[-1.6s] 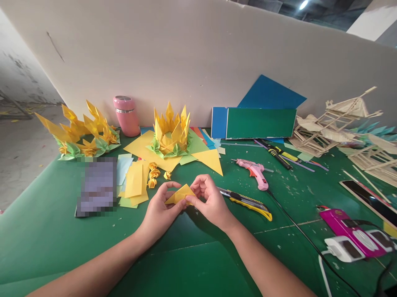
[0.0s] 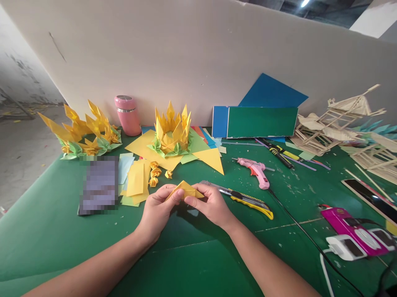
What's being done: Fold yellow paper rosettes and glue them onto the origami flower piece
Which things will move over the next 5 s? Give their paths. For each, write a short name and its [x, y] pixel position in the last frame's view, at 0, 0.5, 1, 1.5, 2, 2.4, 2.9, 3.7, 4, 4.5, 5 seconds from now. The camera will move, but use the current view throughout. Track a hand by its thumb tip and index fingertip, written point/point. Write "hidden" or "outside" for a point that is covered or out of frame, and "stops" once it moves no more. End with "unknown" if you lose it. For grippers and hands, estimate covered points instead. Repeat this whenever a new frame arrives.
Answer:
folded yellow paper: [186, 191] [187, 193] [191, 192] [191, 187] [187, 186] [189, 196] [176, 187] [178, 185] stops
left hand: [186, 189]/[180, 205] [188, 192]/[184, 202] [189, 194]/[184, 201] [192, 196]/[185, 190] [187, 201]/[177, 176] [183, 196]/[187, 195] [178, 184]/[175, 182] [181, 186]/[166, 182] [184, 188]/[181, 184] [186, 190]/[182, 185] [188, 193]/[184, 186]
right hand: [183, 197]/[185, 199] [182, 202]/[192, 207] [182, 201]/[187, 199] [187, 195]/[186, 191] [188, 193]/[189, 187] [194, 189]/[189, 171] [185, 197]/[186, 186] [188, 196]/[189, 199] [188, 194]/[187, 196] [189, 194]/[191, 196] [186, 197]/[187, 198]

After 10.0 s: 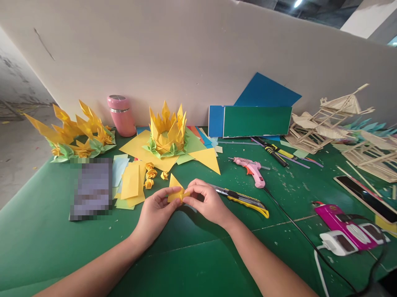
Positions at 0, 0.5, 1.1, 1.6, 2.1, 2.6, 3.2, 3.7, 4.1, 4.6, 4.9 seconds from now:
folded yellow paper: [176, 189] [177, 188] [177, 190] [179, 192] [177, 189] [178, 189] [180, 194] stops
left hand: [186, 197]/[181, 190] [188, 198]/[183, 192] [186, 195]/[182, 195] [187, 197]/[183, 196] [184, 195]/[180, 191] [184, 195]/[180, 190] [185, 199]/[178, 199] [188, 198]/[180, 189] [186, 195]/[179, 188] [186, 194]/[183, 191] [187, 195]/[184, 192]
right hand: [180, 198]/[184, 201] [182, 198]/[188, 198] [181, 195]/[188, 198] [181, 195]/[188, 198] [183, 193]/[188, 194] [178, 203]/[187, 205] [190, 186]/[185, 179] [193, 185]/[189, 184] [193, 189]/[193, 187] [193, 192]/[190, 190] [190, 194]/[188, 192]

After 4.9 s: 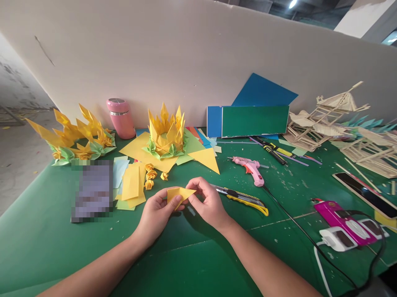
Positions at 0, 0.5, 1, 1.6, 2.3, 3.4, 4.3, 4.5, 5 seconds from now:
folded yellow paper: [180, 194] [180, 197] [177, 199] [178, 198] [176, 199] [176, 201] [177, 202] [176, 201] [173, 196]
left hand: [186, 194]/[183, 192] [184, 193]/[184, 196] [183, 192]/[181, 200] [180, 191]/[179, 192] [180, 190]/[180, 193] [179, 190]/[178, 196] [180, 191]/[181, 195] [180, 190]/[180, 194] [179, 189]/[180, 186]
right hand: [190, 194]/[188, 192] [189, 194]/[185, 195] [188, 195]/[179, 198] [189, 193]/[185, 196] [187, 195]/[179, 198] [188, 190]/[181, 195] [187, 194]/[180, 196] [185, 194]/[177, 196] [187, 195]/[173, 188]

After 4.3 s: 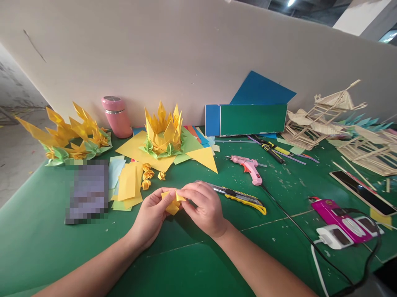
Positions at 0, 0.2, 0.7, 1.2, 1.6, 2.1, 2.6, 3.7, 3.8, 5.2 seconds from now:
left hand: [177, 192]/[178, 195] [177, 190]/[177, 194] [176, 189]/[177, 186] [179, 192]/[178, 189] [182, 195]/[177, 191] [178, 191]/[175, 189] [181, 192]/[177, 193] [179, 195]/[168, 192] [180, 195]/[168, 195] [183, 193]/[176, 198]
right hand: [184, 194]/[177, 196] [182, 195]/[174, 196] [184, 196]/[170, 188] [180, 191]/[182, 196] [183, 190]/[182, 195] [178, 193]/[181, 193] [175, 196]/[178, 196] [180, 192]/[182, 197] [181, 192]/[183, 198] [181, 194]/[177, 191]

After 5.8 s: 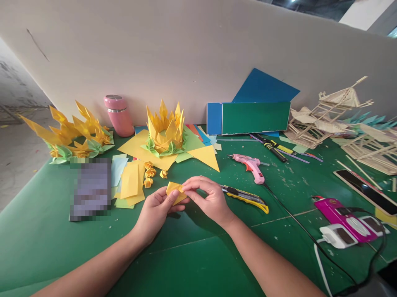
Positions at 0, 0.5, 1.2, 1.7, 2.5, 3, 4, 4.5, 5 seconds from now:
left hand: [183, 189]/[185, 192] [181, 188]/[184, 191] [186, 192]/[184, 194] [182, 190]/[184, 195] [190, 197]/[181, 194] [188, 195]/[182, 196] [181, 191]/[181, 196] stops
right hand: [185, 189]/[182, 194] [187, 192]/[184, 198] [188, 194]/[186, 201] [187, 197]/[186, 203] [196, 190]/[189, 198] [188, 195]/[181, 193] [185, 193]/[185, 196] [183, 194]/[185, 197] [184, 190]/[186, 194]

